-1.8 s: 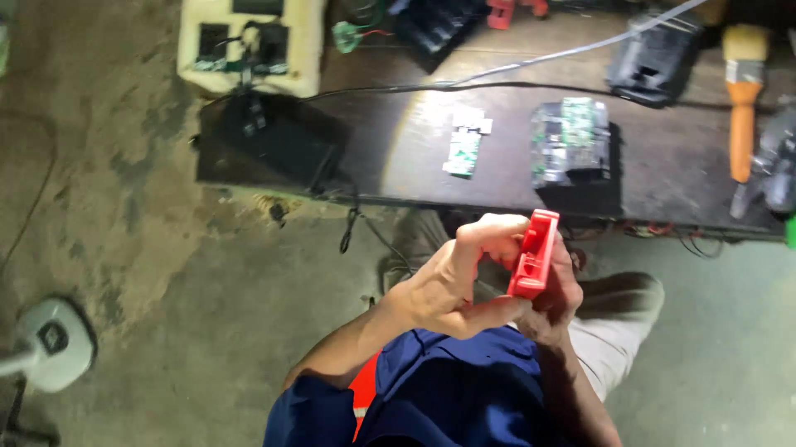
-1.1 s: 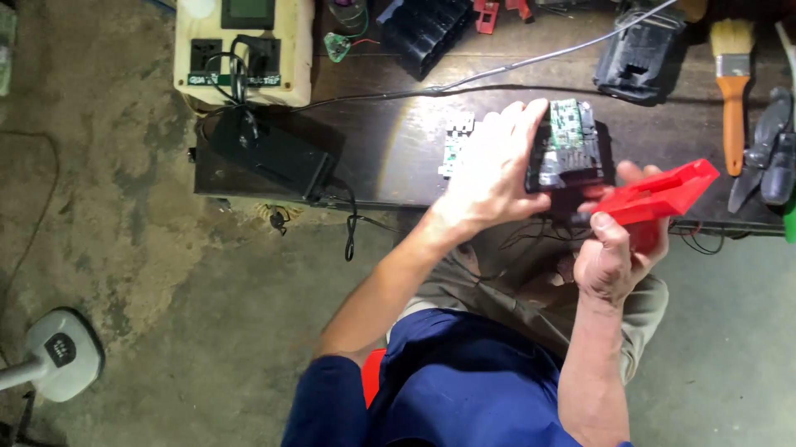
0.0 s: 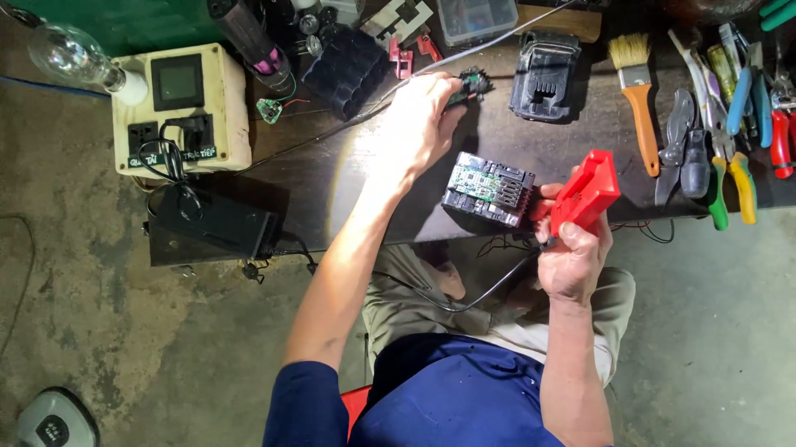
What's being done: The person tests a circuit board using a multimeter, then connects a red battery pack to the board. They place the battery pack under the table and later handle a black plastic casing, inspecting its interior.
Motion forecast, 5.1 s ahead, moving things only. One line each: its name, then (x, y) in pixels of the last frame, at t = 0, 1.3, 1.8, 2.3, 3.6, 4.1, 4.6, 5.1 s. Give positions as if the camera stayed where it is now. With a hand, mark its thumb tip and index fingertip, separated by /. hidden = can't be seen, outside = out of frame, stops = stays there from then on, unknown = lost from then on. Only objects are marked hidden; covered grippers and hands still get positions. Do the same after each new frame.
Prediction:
red charger dock: (585, 195) (551, 168) (552, 164) (555, 171) (534, 220) (516, 257) (513, 257) (521, 258)
battery pack with exposed circuit board: (489, 190) (489, 190) (489, 190) (477, 188) (460, 213) (453, 253) stops
left hand: (463, 110)/(463, 87) (119, 128)/(127, 117) (80, 172)/(59, 154) (460, 229)/(448, 160) (450, 258)/(432, 173) (440, 267)/(416, 193) (433, 246)/(411, 190) (440, 239)/(413, 185)
right hand: (566, 226)/(571, 182) (539, 206)/(535, 174) (540, 206)/(536, 181) (553, 214)/(540, 179) (526, 266)/(529, 190) (531, 256)/(510, 219) (533, 238)/(504, 222) (537, 239)/(509, 221)

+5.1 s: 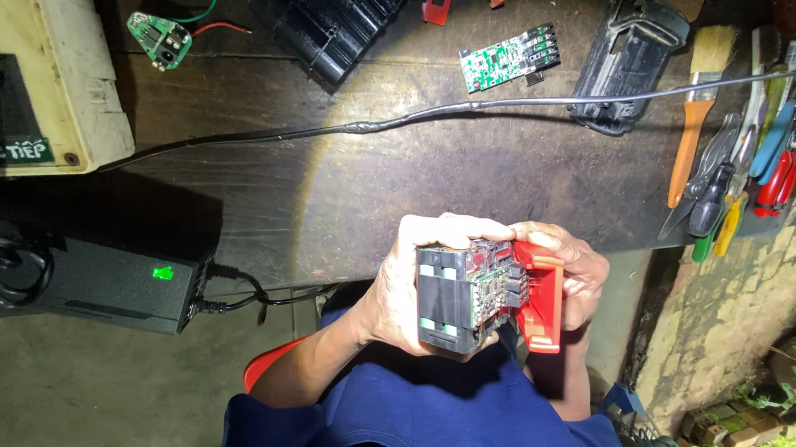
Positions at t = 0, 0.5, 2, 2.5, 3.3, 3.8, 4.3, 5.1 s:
red charger dock: (540, 298) (539, 292) (528, 291) (520, 288) (525, 288) (528, 289) (550, 279) (533, 262)
battery pack with exposed circuit board: (468, 296) (463, 292) (472, 291) (475, 292) (481, 290) (485, 293) (498, 289) (485, 297)
left hand: (502, 342)/(467, 255) (501, 339)/(462, 249) (502, 335)/(494, 240) (495, 352)/(482, 243) (504, 350)/(490, 238) (509, 334)/(493, 239) (508, 338)/(507, 233) (507, 344)/(499, 228)
right hand: (565, 284)/(525, 242) (545, 293)/(522, 240) (521, 304)/(533, 229) (520, 314)/(528, 230) (520, 289)/(523, 231) (544, 255)/(521, 235) (520, 257)/(525, 237) (523, 270)/(536, 222)

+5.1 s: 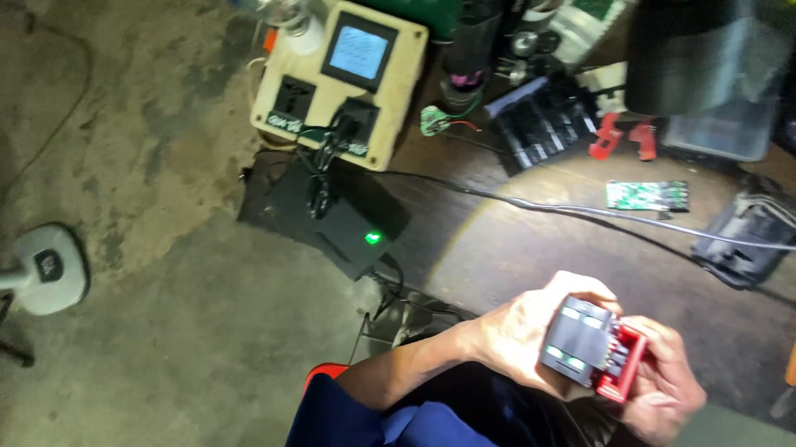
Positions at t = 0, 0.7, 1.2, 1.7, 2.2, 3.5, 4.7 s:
red charger dock: (623, 363) (591, 352) (590, 349) (662, 369) (715, 401) (472, 377) (418, 216)
battery pack with exposed circuit board: (582, 340) (558, 328) (555, 322) (443, 238) (615, 296) (615, 287) (615, 287)
left hand: (587, 396)/(607, 298) (592, 398)/(596, 288) (598, 397)/(593, 293) (448, 288)/(445, 198) (643, 366)/(636, 255) (383, 363)/(382, 357) (409, 362)/(406, 359)
right hand: (611, 364)/(636, 329) (576, 389)/(617, 322) (586, 387)/(633, 324) (657, 412)/(700, 353) outside/(728, 365) (473, 419)/(513, 388) (477, 358)/(486, 340)

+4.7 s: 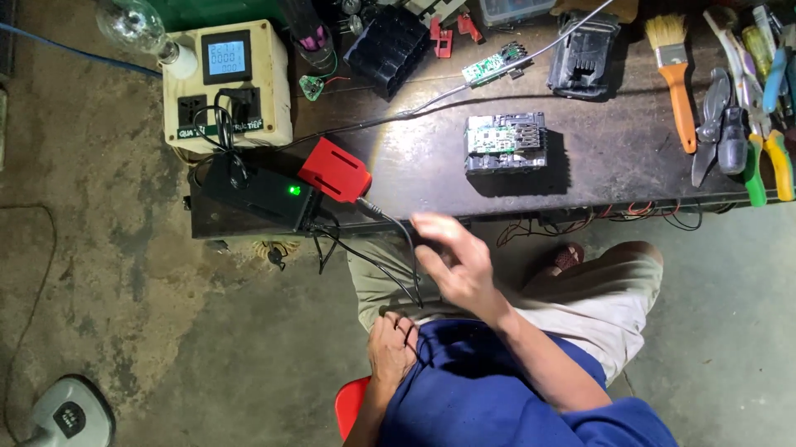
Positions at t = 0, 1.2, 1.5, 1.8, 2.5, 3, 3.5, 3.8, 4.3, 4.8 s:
black power adapter with cord: (259, 194) (259, 194) (259, 194) (259, 194) (259, 194) (259, 194) (313, 217) (337, 208) (379, 352) (393, 275)
left hand: (413, 328)/(408, 326) (534, 319)/(534, 319) (541, 287)/(535, 297) (505, 324)/(501, 307) (242, 98)/(233, 110) (326, 267)/(331, 183) (313, 251)/(342, 159) (354, 246)/(337, 155) (395, 381)/(376, 317) (402, 299)/(384, 255)
right hand: (422, 248)/(422, 228) (516, 310)/(512, 314) (529, 269)/(530, 264) (522, 282)/(521, 277) (520, 280)/(521, 270) (515, 274)/(516, 275) (495, 274)/(496, 263) (500, 287)/(501, 270) (519, 278)/(516, 268) (506, 280)/(510, 265)

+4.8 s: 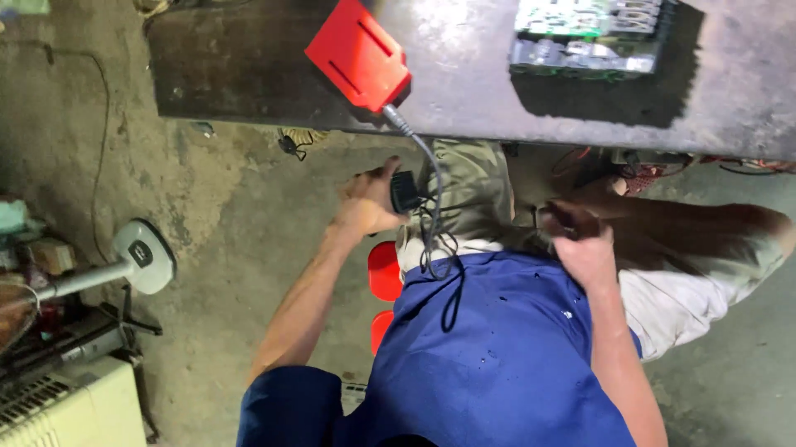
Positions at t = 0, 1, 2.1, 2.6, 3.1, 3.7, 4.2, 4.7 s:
red charger dock: (358, 55) hidden (370, 238) (365, 238) (344, 237) (386, 185) (396, 178) (405, 172)
black power adapter with cord: (400, 191) (393, 317) (353, 264) (348, 263) (330, 264) (386, 169) (441, 166) hidden
teal storage drawer: hidden hidden hidden hidden (379, 158) (410, 159) (392, 167) (396, 171)
left hand: (409, 220)/(396, 165) (411, 343)/(420, 287) (315, 257)/(331, 235) (315, 254)/(328, 239) (301, 263)/(300, 245) (363, 143)/(368, 149) (423, 153)/(415, 151) (363, 145)/(345, 139)
right hand: (541, 221)/(551, 203) (387, 329)/(403, 333) (398, 165)/(405, 146) (417, 170)/(432, 157) (405, 205)/(403, 201) (396, 199)/(409, 196) (409, 205)/(424, 200) (415, 222)/(424, 199)

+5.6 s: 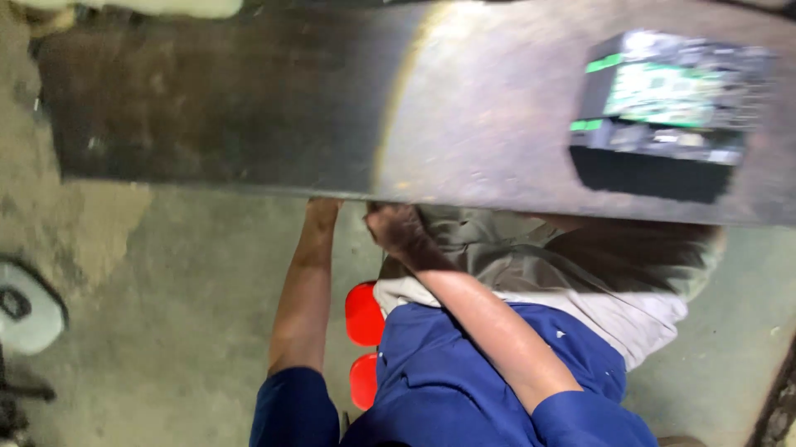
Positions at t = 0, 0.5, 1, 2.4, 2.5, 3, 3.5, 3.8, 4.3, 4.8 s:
battery pack with exposed circuit board: (672, 102) (672, 102) (672, 102) (571, 127) (570, 127) (569, 133) (552, 138) (556, 133) (575, 127) (568, 99)
black plastic battery casing: hidden outside outside outside outside outside (735, 76) (725, 78) (745, 71) (786, 91)
left hand: (368, 133)/(364, 118) (389, 167)/(380, 154) (557, 235)/(554, 168) (620, 191)/(570, 108) (621, 192)/(568, 108) (628, 195)/(573, 106) (617, 195)/(569, 104) (622, 190)/(573, 99) (636, 184)/(582, 96) (600, 151)/(583, 22)
right hand: (372, 214)/(376, 213) (381, 245)/(389, 229) (532, 298)/(520, 279) outside outside outside outside outside outside outside

